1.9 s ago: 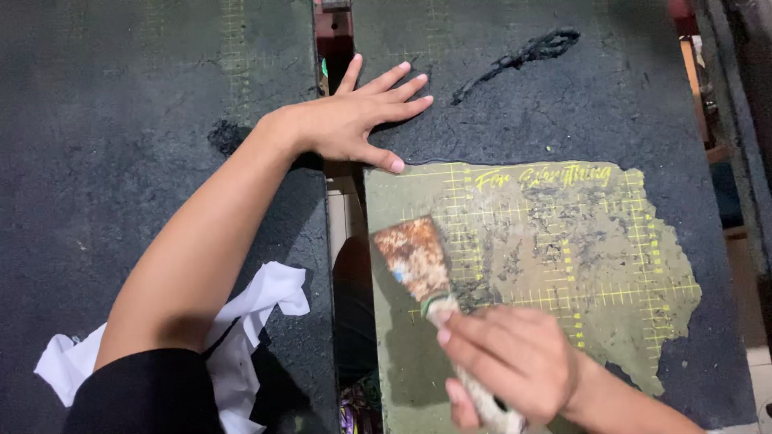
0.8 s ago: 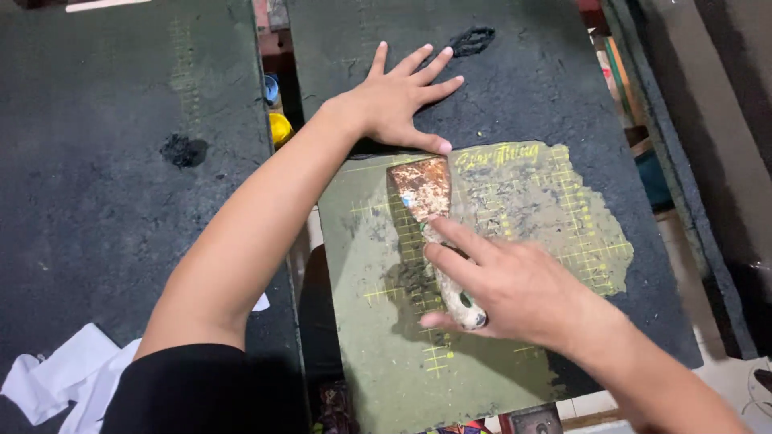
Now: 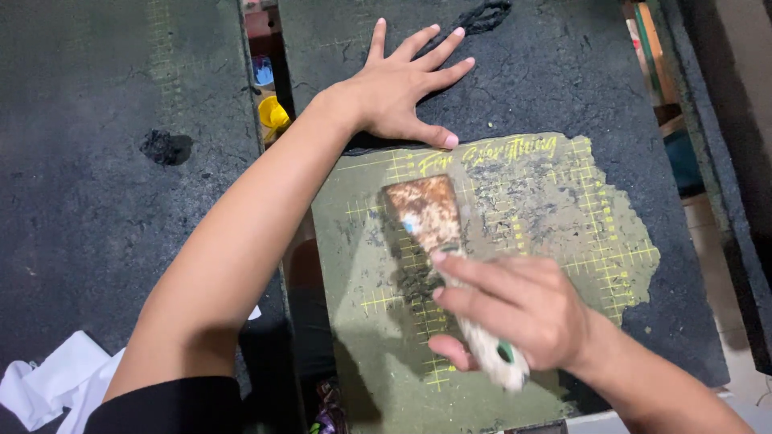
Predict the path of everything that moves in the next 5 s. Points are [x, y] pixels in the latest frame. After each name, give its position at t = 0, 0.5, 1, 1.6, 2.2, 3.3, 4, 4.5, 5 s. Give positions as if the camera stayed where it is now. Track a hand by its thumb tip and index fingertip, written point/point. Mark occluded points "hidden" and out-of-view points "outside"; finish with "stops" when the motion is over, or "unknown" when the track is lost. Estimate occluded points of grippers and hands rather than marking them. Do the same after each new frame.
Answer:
rusty putty knife with white handle: [449, 263] [463, 248] [459, 233] [461, 228] [451, 225] [462, 241] [469, 248] [446, 263] [444, 234]
left hand: [456, 147]/[473, 62] [453, 157]/[472, 58] [457, 152]/[473, 59] [458, 144]/[473, 58] [459, 139]/[472, 58] [445, 61]/[450, 11] [442, 149]/[463, 96] [437, 141]/[459, 98] [436, 137]/[457, 100]
right hand: [430, 348]/[440, 297] [440, 312]/[459, 286] [447, 285]/[446, 258] [449, 277]/[448, 253] [432, 277]/[438, 250] [449, 290]/[452, 261] [458, 301]/[461, 271] [433, 323]/[437, 292] [422, 288]/[430, 258]

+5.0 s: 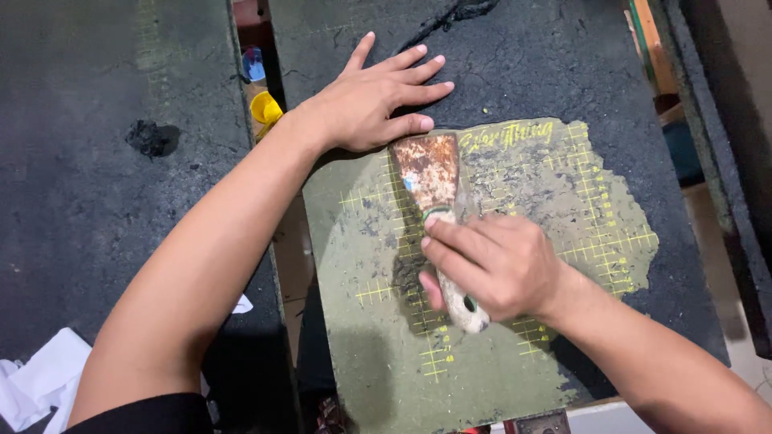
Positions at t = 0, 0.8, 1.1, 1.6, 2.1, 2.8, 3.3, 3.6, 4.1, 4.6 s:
rusty putty knife with white handle: [439, 219] [439, 215] [445, 246] [434, 231] [411, 213] [431, 265] [481, 228] [496, 227] [492, 204] [479, 231]
left hand: [430, 124]/[451, 87] [426, 102]/[445, 83] [420, 139]/[447, 86] [419, 127]/[446, 93] [418, 123]/[447, 95] [458, 102]/[447, 81] [480, 131]/[503, 70] [477, 128]/[503, 73] [479, 117]/[502, 77] [479, 110]/[503, 74]
right hand: [418, 275]/[426, 245] [412, 274]/[428, 238] [429, 317]/[435, 277] [423, 293]/[426, 262] [397, 264]/[401, 237] [419, 326]/[422, 299] [468, 294]/[473, 258] [489, 286]/[490, 256] [481, 255]/[486, 226] [464, 291]/[466, 261]

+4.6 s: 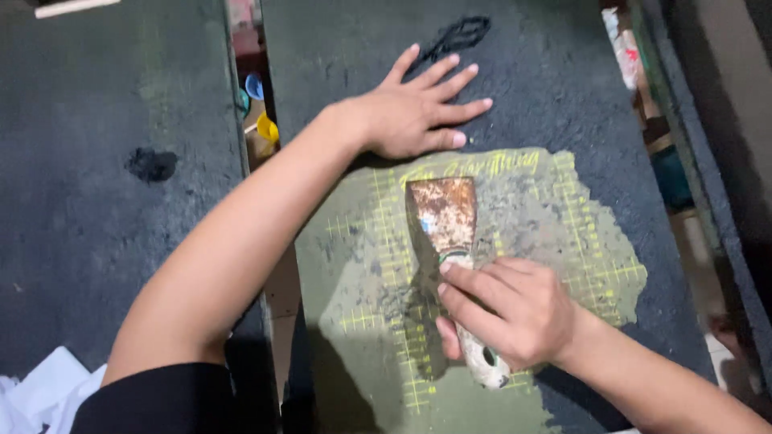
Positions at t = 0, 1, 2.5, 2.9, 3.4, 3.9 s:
rusty putty knife with white handle: [456, 263] [444, 234] [526, 254] [522, 252] [513, 240] [517, 230]
left hand: [464, 139]/[490, 103] [465, 124]/[490, 102] [511, 159]/[524, 76] [508, 150]/[527, 86] [506, 144]/[527, 102] [505, 138]/[526, 106]
right hand: [440, 323]/[443, 293] [426, 292]/[435, 261] [504, 298]/[510, 273] [500, 294]/[506, 270] [502, 287]/[503, 260] [500, 297]/[512, 261]

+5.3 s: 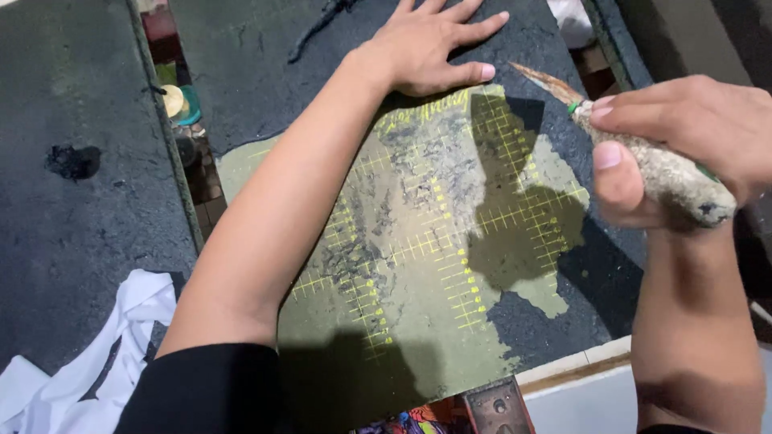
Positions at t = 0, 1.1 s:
rusty putty knife with white handle: [597, 121] [503, 157]
left hand: [490, 74]/[505, 16] [498, 69]/[504, 0]
right hand: [605, 134]/[586, 118] [499, 194]/[499, 175]

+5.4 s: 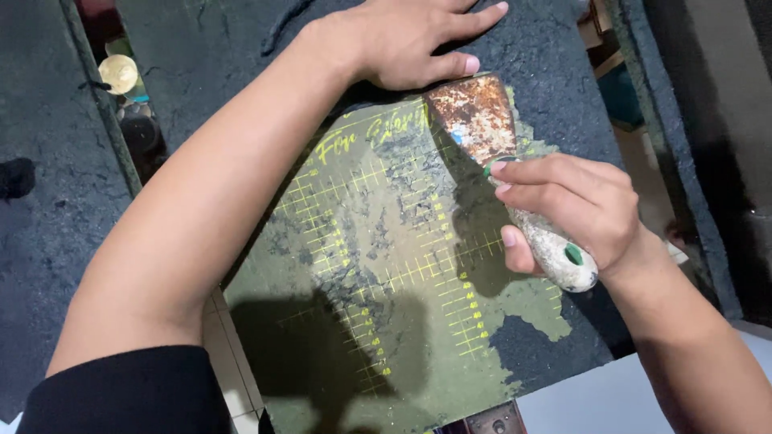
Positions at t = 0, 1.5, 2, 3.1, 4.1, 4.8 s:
left hand: [476, 68]/[502, 9] [467, 69]/[492, 10] [464, 64]/[491, 12] [478, 58]/outside [492, 39]/outside [484, 59]/outside
right hand: [503, 226]/[503, 200] [512, 208]/[511, 188] [500, 223]/[501, 196] [502, 225]/[504, 196] [505, 213]/[501, 190] [491, 223]/[494, 197]

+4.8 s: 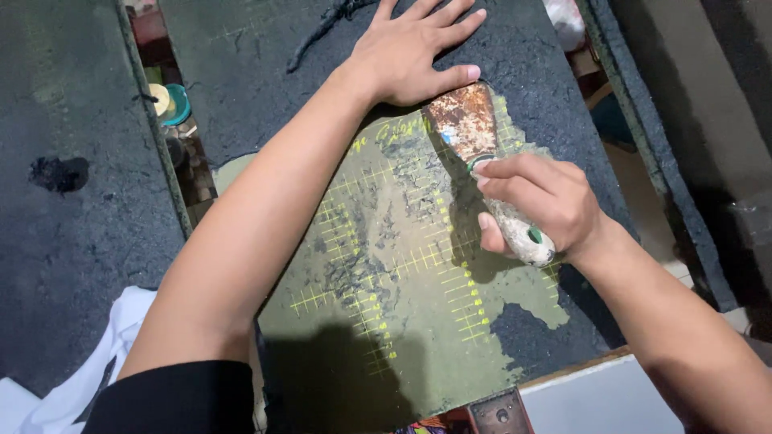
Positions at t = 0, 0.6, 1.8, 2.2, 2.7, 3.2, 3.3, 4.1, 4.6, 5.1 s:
rusty putty knife with white handle: [485, 166] [489, 160] [494, 155] [480, 191] [484, 157] [482, 156] [481, 155] [446, 207] [427, 185] [427, 192]
left hand: [477, 73]/[484, 11] [477, 61]/[485, 11] [488, 57]/[489, 7] [485, 55]/[480, 7] [474, 70]/[484, 20] [471, 62]/[482, 24] [470, 61]/[482, 24] [429, 110]/[429, 33] [421, 91]/[431, 33] [413, 62]/[429, 31]
right hand: [484, 211]/[486, 188] [487, 207]/[491, 182] [494, 204]/[498, 181] [474, 259]/[479, 216] [485, 201]/[488, 178] [474, 209]/[481, 181] [470, 207]/[481, 179] [439, 280]/[442, 236] [427, 237]/[430, 210] [433, 241]/[432, 246]

